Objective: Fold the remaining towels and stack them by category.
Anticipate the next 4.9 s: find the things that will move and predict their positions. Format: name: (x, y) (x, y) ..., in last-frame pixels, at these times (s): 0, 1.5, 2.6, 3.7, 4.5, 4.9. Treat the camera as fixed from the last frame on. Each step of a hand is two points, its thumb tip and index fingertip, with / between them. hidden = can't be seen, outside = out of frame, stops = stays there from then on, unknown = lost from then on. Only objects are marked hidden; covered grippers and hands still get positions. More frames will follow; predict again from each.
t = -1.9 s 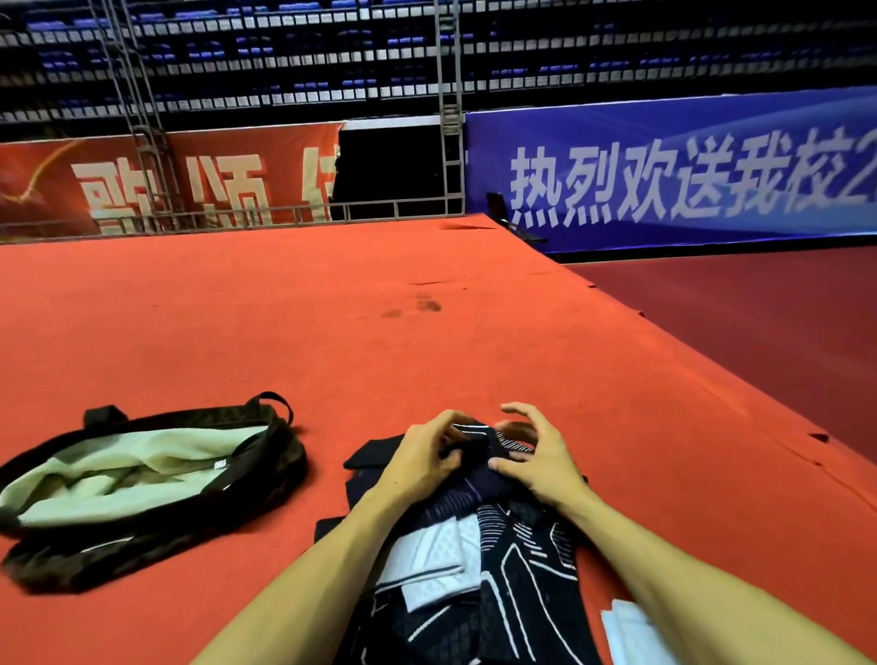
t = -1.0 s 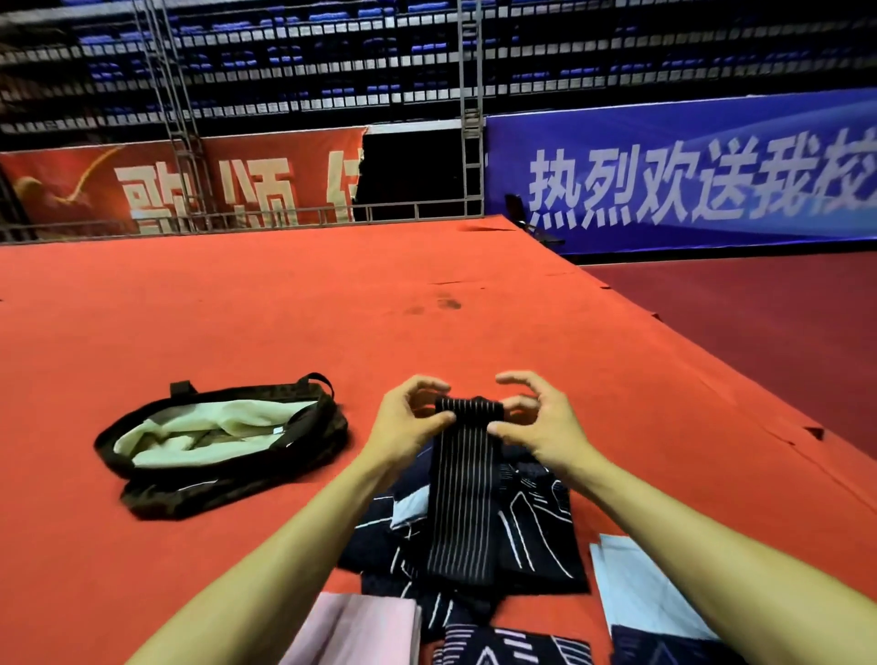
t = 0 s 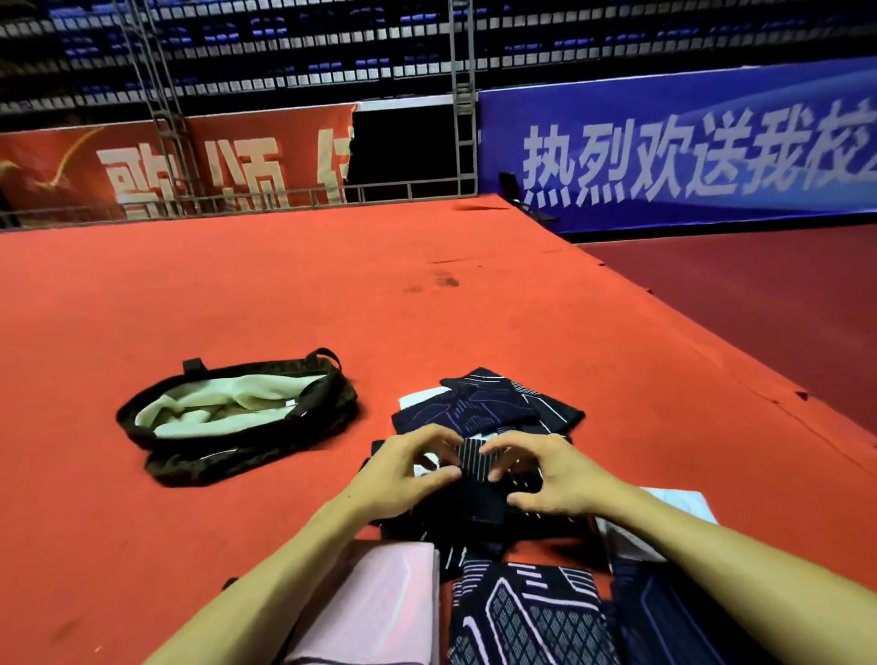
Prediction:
black pinstriped fabric wrap: (477, 480) (274, 597) hidden (232, 590) stops
navy sleeve with purple lines: (466, 409) (466, 409) (503, 417) (493, 413) (481, 473) (478, 456)
left hand: (459, 472)/(466, 443) (238, 584)/(241, 561) (513, 422)/(505, 393) (490, 424)/(491, 401) (451, 408)/(451, 396) (449, 380)/(445, 360)
right hand: (513, 495)/(482, 452) (276, 580)/(273, 560) (543, 425)/(545, 383) (523, 418)/(526, 379) (494, 416)/(506, 382) (495, 384)/(502, 354)

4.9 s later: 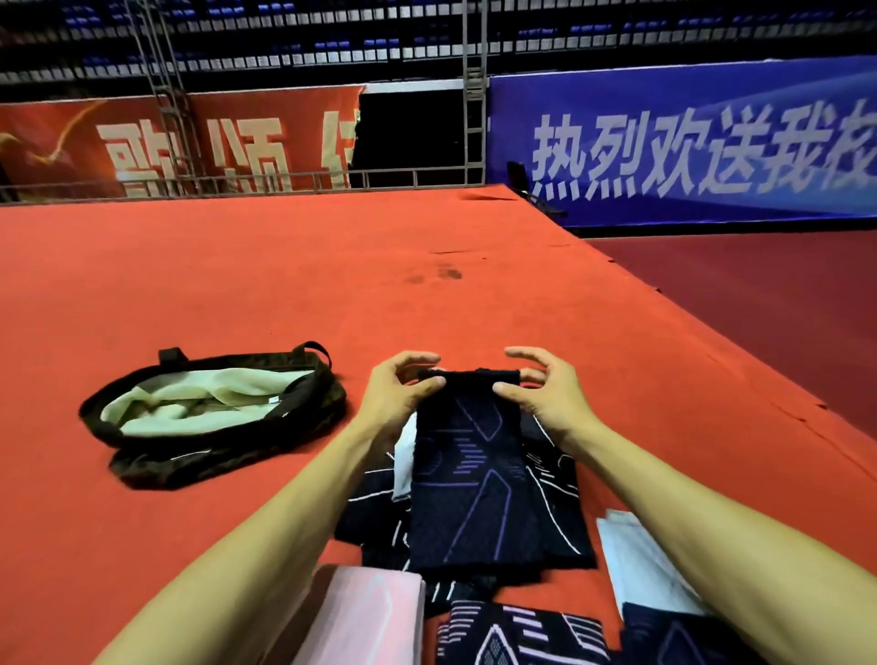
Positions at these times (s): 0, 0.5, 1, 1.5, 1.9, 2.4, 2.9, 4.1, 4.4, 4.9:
navy sleeve with purple lines: (473, 469) (471, 520) (474, 520) (552, 529) outside outside outside stops
black sleeve with white lines: (512, 410) (512, 410) (512, 410) (512, 410) (512, 410) (512, 410) (512, 410) (533, 411) (535, 427) (510, 438)
left hand: (444, 385)/(440, 363) (439, 570)/(448, 545) (438, 482)/(433, 474) (494, 475)/(461, 435) (680, 604)/(638, 544) outside/(669, 579) (540, 508)/(532, 489) (532, 419)/(541, 405) (503, 427)/(499, 387) (485, 337)/(472, 316)
right hand: (495, 391)/(503, 358) (525, 570)/(495, 524) (496, 492)/(490, 443) (594, 481)/(606, 464) (801, 633)/(834, 624) outside/(804, 629) (657, 531)/(660, 497) (568, 443)/(570, 382) (567, 434)/(559, 389) (551, 347)/(569, 318)

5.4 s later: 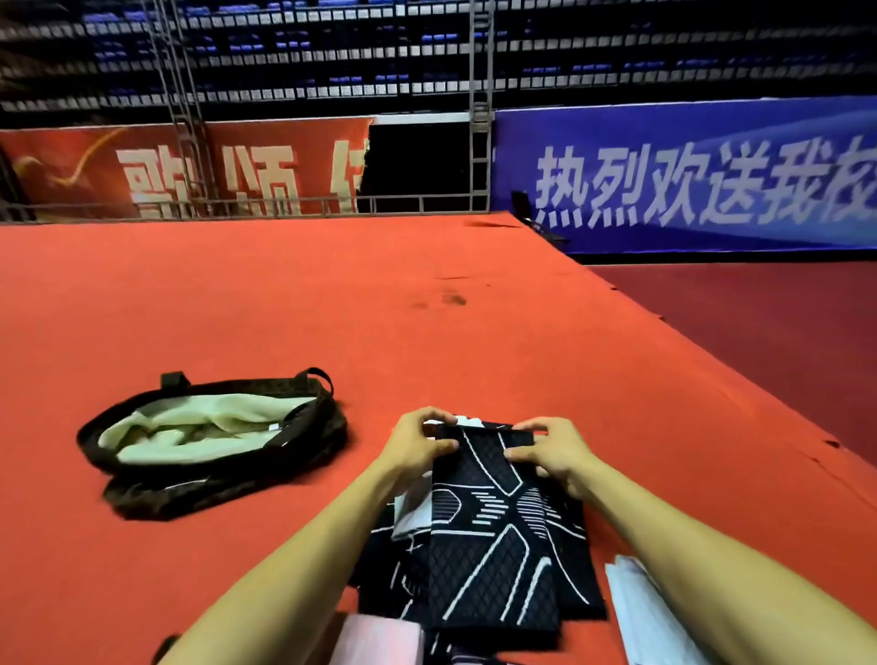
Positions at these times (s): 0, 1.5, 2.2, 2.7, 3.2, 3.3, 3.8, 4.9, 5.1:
black sleeve with white lines: (491, 528) (493, 598) (503, 597) (478, 489) (254, 521) (234, 534) (229, 572) (222, 564) (222, 564)
white sleeve with grey pattern: (412, 505) (412, 505) (412, 505) (412, 505) (412, 505) (412, 505) (412, 505) (442, 482) (441, 480)
left hand: (454, 452)/(456, 430) (461, 560)/(466, 512) (464, 552)/(473, 511) (428, 451)/(431, 405) (234, 478)/(225, 436) (214, 498)/(207, 459) (205, 540)/(208, 502) (428, 546)/(431, 504) (414, 541)/(427, 501)
right hand: (503, 462)/(509, 439) (514, 560)/(512, 504) (537, 562)/(527, 503) (518, 432)/(529, 382) (315, 501)/(319, 424) (292, 512)/(298, 436) (283, 552)/(288, 493) (595, 503)/(595, 480) (526, 514)/(522, 479)

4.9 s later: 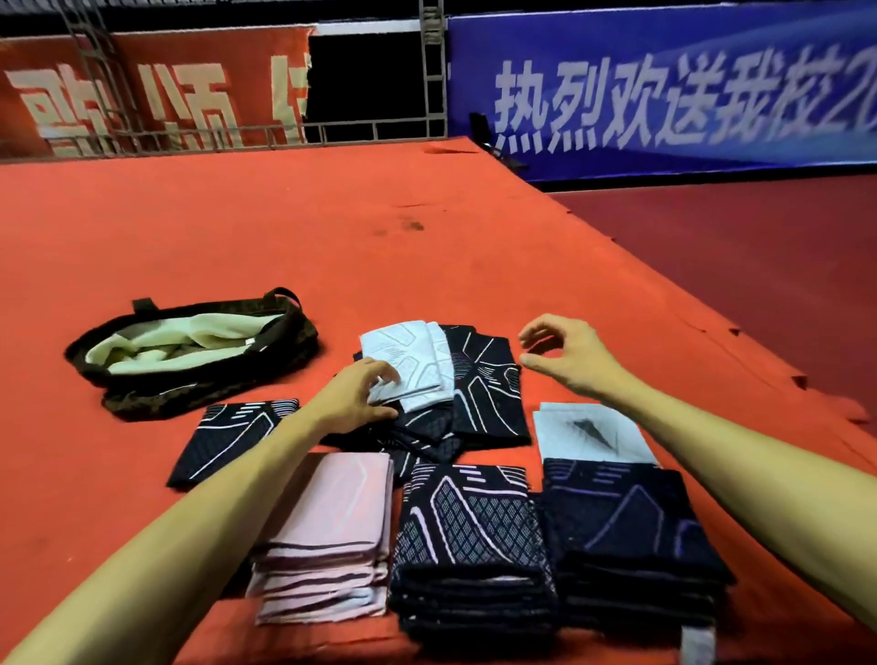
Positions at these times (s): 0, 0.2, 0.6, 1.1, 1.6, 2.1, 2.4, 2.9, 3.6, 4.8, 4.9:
white sleeve with grey pattern: (401, 359) (401, 358) (409, 349) (422, 339) (444, 351) (438, 382) (433, 369) (443, 419) (443, 419) (471, 373) (507, 362)
left hand: (395, 412)/(395, 383) (383, 409)/(392, 381) (385, 370)/(394, 368) (407, 324)/(407, 306) (421, 268)/(413, 258) (409, 324)/(408, 311) (410, 310)/(408, 294) (432, 430)/(435, 415) (430, 394)/(427, 374) (439, 349)/(449, 340) (472, 339)/(483, 325)
right hand: (521, 362)/(521, 344) (469, 376)/(465, 350) (455, 381)/(420, 357) (452, 321)/(458, 294) (466, 275)/(477, 253) (445, 317)/(448, 300) (453, 309)/(457, 282) (474, 445)/(457, 416) (445, 402)/(440, 358) (493, 357)/(487, 327) (528, 348)/(526, 312)

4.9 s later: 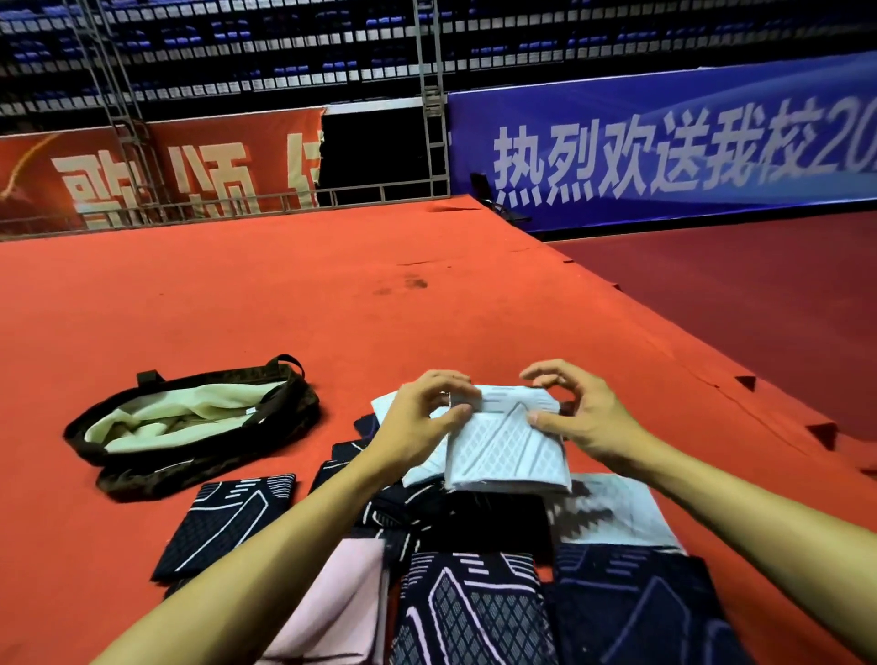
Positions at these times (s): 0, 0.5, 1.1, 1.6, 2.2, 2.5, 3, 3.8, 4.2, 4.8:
white sleeve with grey pattern: (506, 439) (610, 501) (606, 505) (588, 499) stops
black sleeve with white lines: (514, 521) (514, 521) (514, 521) (514, 521) (493, 468) (481, 421) (423, 396) (433, 465) (437, 495) (445, 502)
left hand: (470, 412)/(480, 397) (575, 495)/(574, 466) (567, 504)/(567, 473) (521, 456)/(519, 427) (462, 485)/(488, 457) (453, 405)/(454, 392) (413, 302)/(400, 289) (407, 416)/(405, 389) (415, 532)/(434, 495) (421, 470)/(431, 437)
right hand: (528, 420)/(524, 382) (632, 492)/(617, 449) (609, 501)/(592, 457) (518, 435)/(508, 410) (482, 432)/(481, 399) (493, 449)/(492, 395) (450, 312)/(458, 261) (449, 412)/(453, 372) (465, 535)/(446, 487) (457, 476)/(447, 428)

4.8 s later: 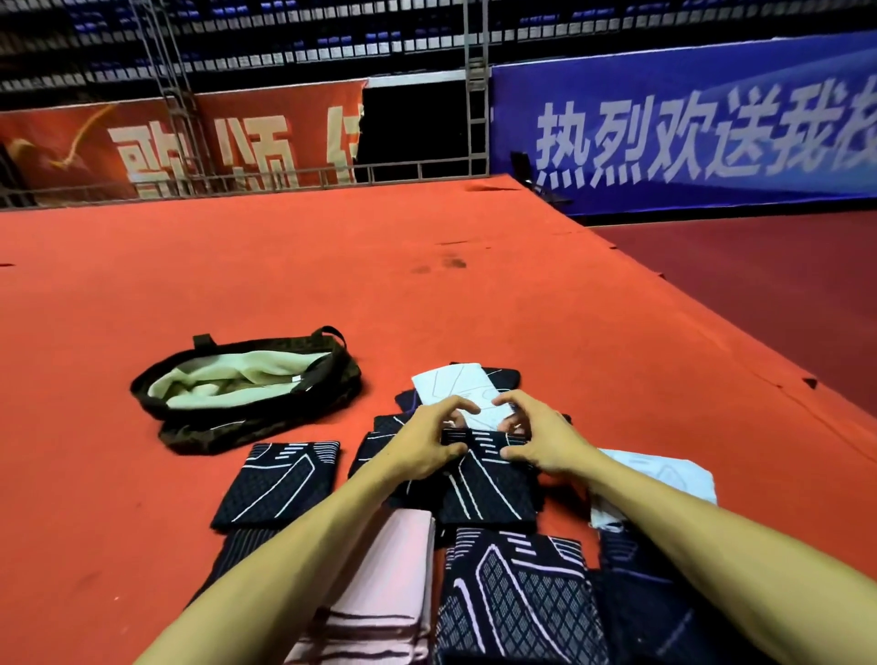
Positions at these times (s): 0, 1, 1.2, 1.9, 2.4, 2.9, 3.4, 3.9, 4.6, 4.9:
black sleeve with white lines: (489, 480) (263, 477) (272, 481) stops
white sleeve with grey pattern: (458, 394) (458, 394) (458, 394) (458, 394) (470, 407) (470, 400) (495, 392) (498, 424) (481, 443) (485, 463)
left hand: (465, 447)/(476, 415) (248, 459)/(252, 428) (256, 466)/(259, 439) (309, 440)/(312, 420) (457, 457)/(456, 418) (451, 444)/(460, 410) (456, 389)/(462, 354) (458, 321)/(452, 286) (448, 379)/(452, 342) (445, 487)/(473, 456)
right hand: (500, 456)/(492, 408) (296, 449)/(292, 419) (301, 451)/(296, 427) (348, 428)/(352, 388) (516, 436)/(508, 379) (520, 441)/(495, 386) (542, 396)/(533, 346) (523, 316)/(544, 266) (506, 382)/(509, 332) (514, 497)/(496, 447)

